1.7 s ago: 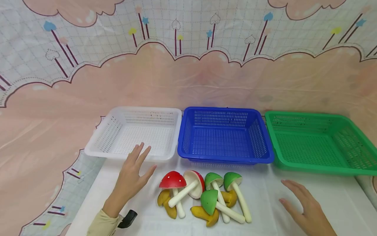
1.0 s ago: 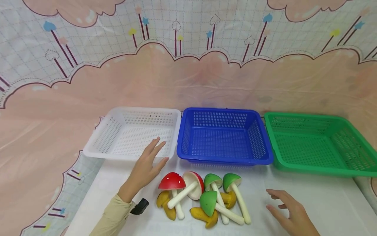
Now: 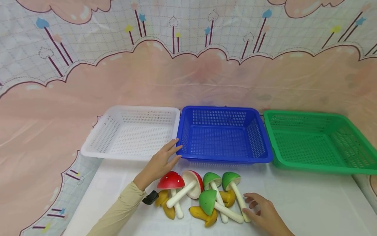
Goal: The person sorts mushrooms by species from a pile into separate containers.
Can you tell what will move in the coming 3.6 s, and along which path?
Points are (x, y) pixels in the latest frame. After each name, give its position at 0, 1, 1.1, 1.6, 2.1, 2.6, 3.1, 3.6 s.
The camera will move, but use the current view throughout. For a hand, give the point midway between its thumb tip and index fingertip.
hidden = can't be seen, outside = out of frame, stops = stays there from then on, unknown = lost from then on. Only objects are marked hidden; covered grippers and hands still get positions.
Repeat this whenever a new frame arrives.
green-capped toy mushroom with white stem: (236, 191) (247, 184) (249, 182) (256, 176) (270, 166) (281, 156) (288, 147) (289, 140)
right hand: (238, 202) (248, 195) (251, 194) (259, 188) (272, 178) (283, 167) (288, 158) (289, 150)

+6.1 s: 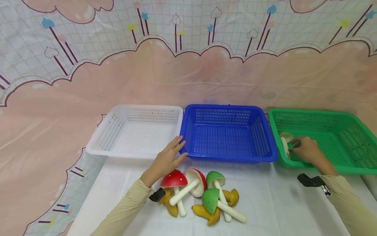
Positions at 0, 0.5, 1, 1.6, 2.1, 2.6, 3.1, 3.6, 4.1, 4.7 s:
right hand: (286, 147) (288, 146) (286, 150) (282, 158) (274, 168) (262, 181) (248, 191) (233, 200) (224, 210) (225, 212)

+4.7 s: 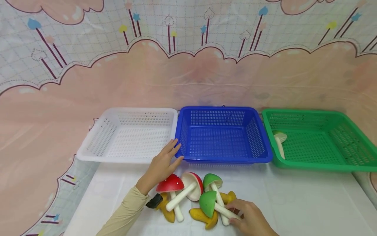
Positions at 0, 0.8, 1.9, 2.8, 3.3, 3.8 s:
green-capped toy mushroom with white stem: (218, 208) (225, 200) (250, 173) (265, 154) (278, 144) (289, 136)
right hand: (223, 215) (229, 208) (253, 182) (269, 164) (281, 154) (291, 147)

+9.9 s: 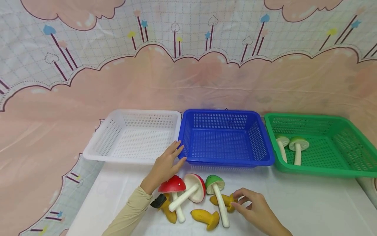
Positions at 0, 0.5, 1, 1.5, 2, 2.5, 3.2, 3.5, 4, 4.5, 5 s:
green-capped toy mushroom with white stem: (219, 194) (219, 195) (218, 195) (220, 194) (229, 188) (241, 184) (265, 173) (274, 167) (289, 155) (296, 148) (301, 143)
right hand: (226, 201) (216, 208) (215, 206) (218, 204) (229, 199) (242, 194) (267, 184) (275, 177) (291, 166) (300, 159) (307, 152)

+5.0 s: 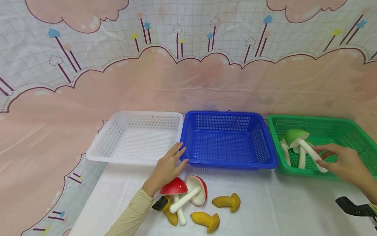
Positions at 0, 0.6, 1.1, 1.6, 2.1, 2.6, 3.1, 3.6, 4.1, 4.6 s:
green-capped toy mushroom with white stem: (305, 146) (299, 146) (297, 149) (298, 153) (302, 156) stops
right hand: (311, 156) (307, 155) (306, 157) (308, 161) (309, 165) unknown

